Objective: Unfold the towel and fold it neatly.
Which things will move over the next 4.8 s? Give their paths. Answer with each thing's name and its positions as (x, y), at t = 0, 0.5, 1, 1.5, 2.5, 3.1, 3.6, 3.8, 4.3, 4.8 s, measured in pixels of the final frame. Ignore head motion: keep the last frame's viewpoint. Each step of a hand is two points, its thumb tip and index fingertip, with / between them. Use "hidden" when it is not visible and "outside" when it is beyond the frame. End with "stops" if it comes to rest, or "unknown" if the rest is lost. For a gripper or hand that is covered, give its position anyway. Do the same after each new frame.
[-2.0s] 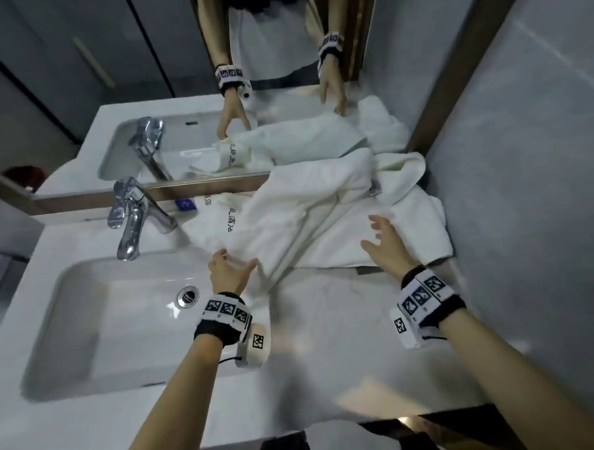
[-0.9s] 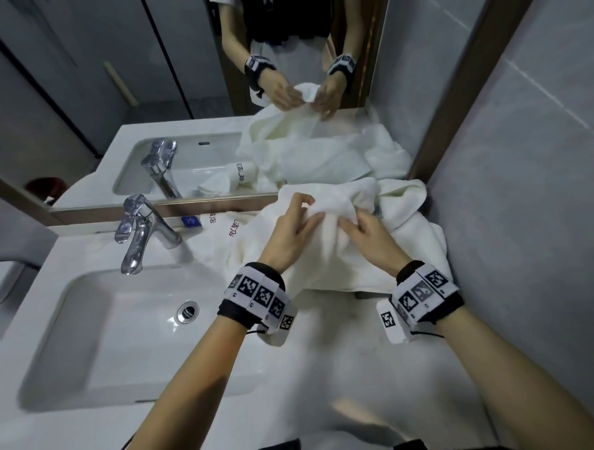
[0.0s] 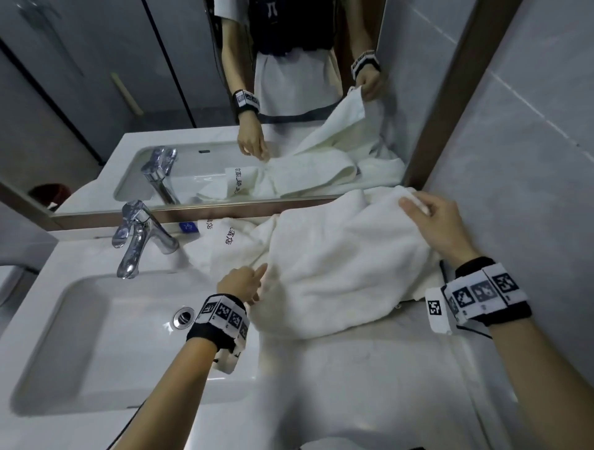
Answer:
white towel with red logo: (339, 264) (333, 266) (330, 269) (330, 275) (316, 277) (317, 283) (296, 268) (285, 247) (283, 258) (283, 272)
left hand: (266, 265)/(259, 287) (284, 216)/(281, 216) (292, 246)/(296, 219) (305, 247)/(296, 238) (277, 239)/(273, 219) (280, 243)/(275, 235) (233, 189)/(237, 184) (209, 166)/(213, 160) (194, 182)/(199, 177) (187, 222)/(190, 222)
right hand: (401, 200)/(400, 210) (373, 213)/(366, 206) (374, 218)/(368, 221) (346, 255)/(350, 258) (303, 238)/(318, 246) (289, 247)/(302, 246) (302, 236)/(309, 235) (329, 237)/(336, 234) (364, 256)/(390, 260) (370, 238)/(365, 238)

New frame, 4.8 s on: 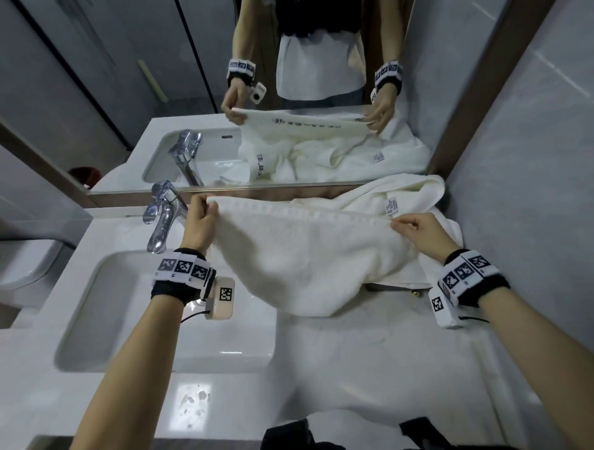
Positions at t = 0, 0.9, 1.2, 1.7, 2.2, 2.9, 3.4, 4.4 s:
white towel with red logo: (302, 255) (347, 233) (353, 247) (350, 254) (350, 248) (367, 254) (353, 277) (356, 283)
left hand: (212, 202)/(216, 202) (214, 176)/(220, 176) (247, 200)/(244, 200) (274, 202)/(270, 219) (267, 209)/(263, 212) (253, 193)/(253, 191) (275, 245)/(260, 235) (281, 313)/(285, 303)
right hand: (391, 224)/(386, 224) (472, 149)/(472, 145) (434, 174)/(435, 173) (418, 200)/(422, 201) (439, 219)/(437, 220) (475, 202)/(465, 193) (440, 266)/(441, 266) (453, 344)/(459, 342)

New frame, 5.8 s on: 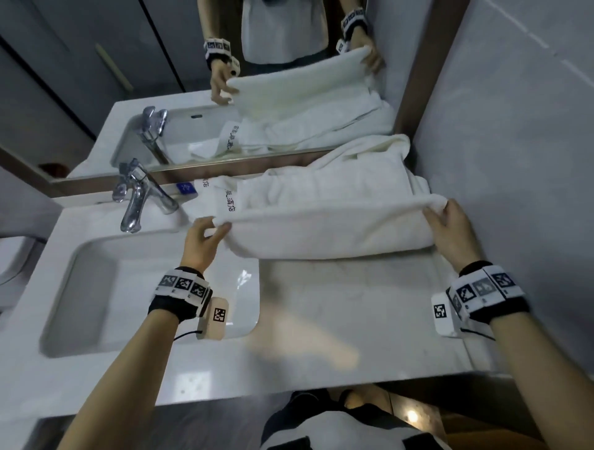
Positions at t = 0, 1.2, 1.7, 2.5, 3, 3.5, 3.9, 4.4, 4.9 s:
white towel with red logo: (329, 223) (320, 200) (331, 237) (333, 313) (331, 309) (331, 299) (330, 301) (328, 310) (332, 315)
left hand: (227, 225)/(227, 222) (243, 175)/(240, 174) (232, 209)/(230, 208) (243, 304)/(233, 305) (254, 298)/(244, 315) (256, 286)/(238, 289) (249, 313)/(233, 312) (243, 312)/(238, 318) (247, 313)/(228, 304)
right hand: (424, 207)/(431, 214) (388, 159)/(402, 162) (415, 197)/(421, 204) (408, 271)/(419, 274) (407, 280)/(416, 285) (406, 291)/(409, 301) (415, 328)/(419, 314) (408, 329)/(409, 316) (407, 312)/(424, 315)

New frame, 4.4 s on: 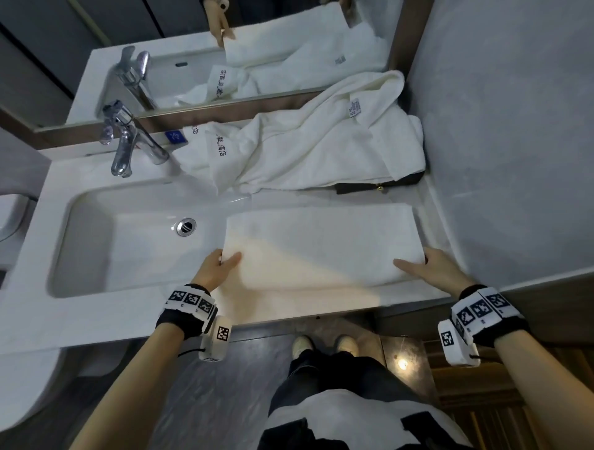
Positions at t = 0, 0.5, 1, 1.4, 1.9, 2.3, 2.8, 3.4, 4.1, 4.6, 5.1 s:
white towel with red logo: (320, 247) (324, 253) (322, 235) (328, 198) (328, 258) (324, 233) (329, 235) (327, 231) (324, 237) (323, 230) (326, 231)
left hand: (239, 252)/(235, 257) (243, 253)/(224, 248) (239, 214)/(237, 213) (225, 234)/(221, 219) (241, 232)/(233, 240) (245, 227)/(234, 225) (246, 228)/(237, 236) (240, 229)/(239, 236) (245, 215)/(235, 224) (236, 218)/(231, 215) (313, 226)/(310, 202)
right hand: (396, 260)/(397, 249) (395, 246)/(412, 250) (393, 205)/(400, 204) (450, 192)/(438, 185) (410, 231)/(430, 228) (410, 203)/(420, 202) (416, 205)/(410, 222) (414, 219)/(413, 228) (390, 196)/(398, 195) (407, 202)/(408, 199) (326, 227)/(327, 201)

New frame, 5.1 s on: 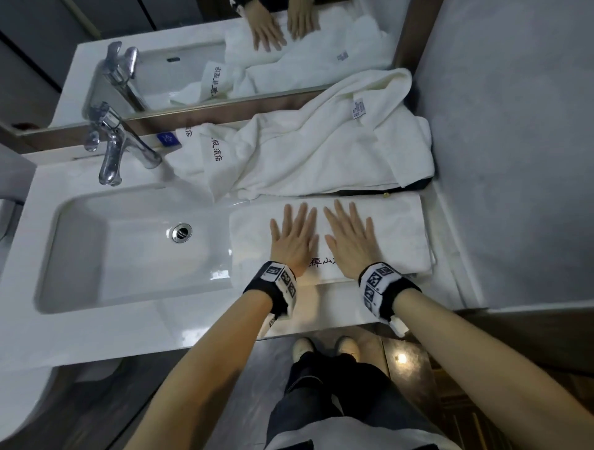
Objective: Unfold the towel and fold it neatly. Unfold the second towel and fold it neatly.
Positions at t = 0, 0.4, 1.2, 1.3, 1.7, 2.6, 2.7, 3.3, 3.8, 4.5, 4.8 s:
white towel with red logo: (329, 241) (329, 241) (334, 249) (338, 249) (353, 248) (307, 245) (305, 247) (298, 248) (341, 245) (390, 233) (390, 233)
left hand: (316, 236)/(312, 210) (300, 247)/(282, 215) (331, 275)/(318, 210) (343, 283)/(334, 215) (361, 289)/(347, 216) (263, 265)/(257, 258) (259, 265)/(256, 258) (293, 239)/(281, 211) (335, 240)/(320, 210) (385, 222)/(367, 196) (354, 215)/(358, 194)
right hand: (329, 237)/(330, 209) (362, 239)/(377, 210) (405, 242)/(418, 230) (410, 241)/(425, 226) (415, 226)/(426, 204) (257, 258)/(273, 223) (252, 266)/(271, 227) (304, 238)/(311, 207) (348, 237)/(359, 206) (402, 216)/(411, 188) (419, 194)/(430, 176)

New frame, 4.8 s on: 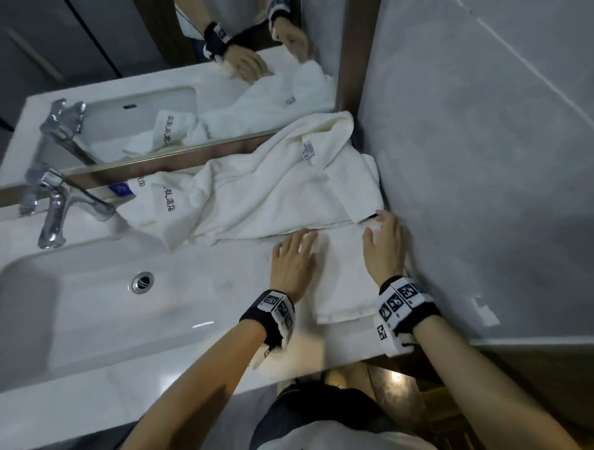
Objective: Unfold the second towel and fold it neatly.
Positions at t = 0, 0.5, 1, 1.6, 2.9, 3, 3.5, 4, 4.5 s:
white towel with red logo: (278, 188) (278, 188) (275, 187) (261, 187) (294, 183) (289, 181) (240, 194) (265, 203) (275, 210)
left hand: (311, 255)/(313, 233) (179, 214)/(158, 203) (170, 178)/(165, 195) (169, 199)/(165, 190) (244, 218)/(257, 206) (243, 210)/(254, 215) (133, 123)/(153, 110) (200, 150)/(220, 148) (234, 168)/(236, 163)
right hand: (370, 230)/(378, 212) (347, 178)/(355, 161) (320, 141)/(333, 124) (304, 135)/(297, 128) (316, 200)/(310, 177) (306, 197)/(289, 185) (234, 133)/(240, 131) (212, 136)/(207, 127) (226, 141)/(222, 138)

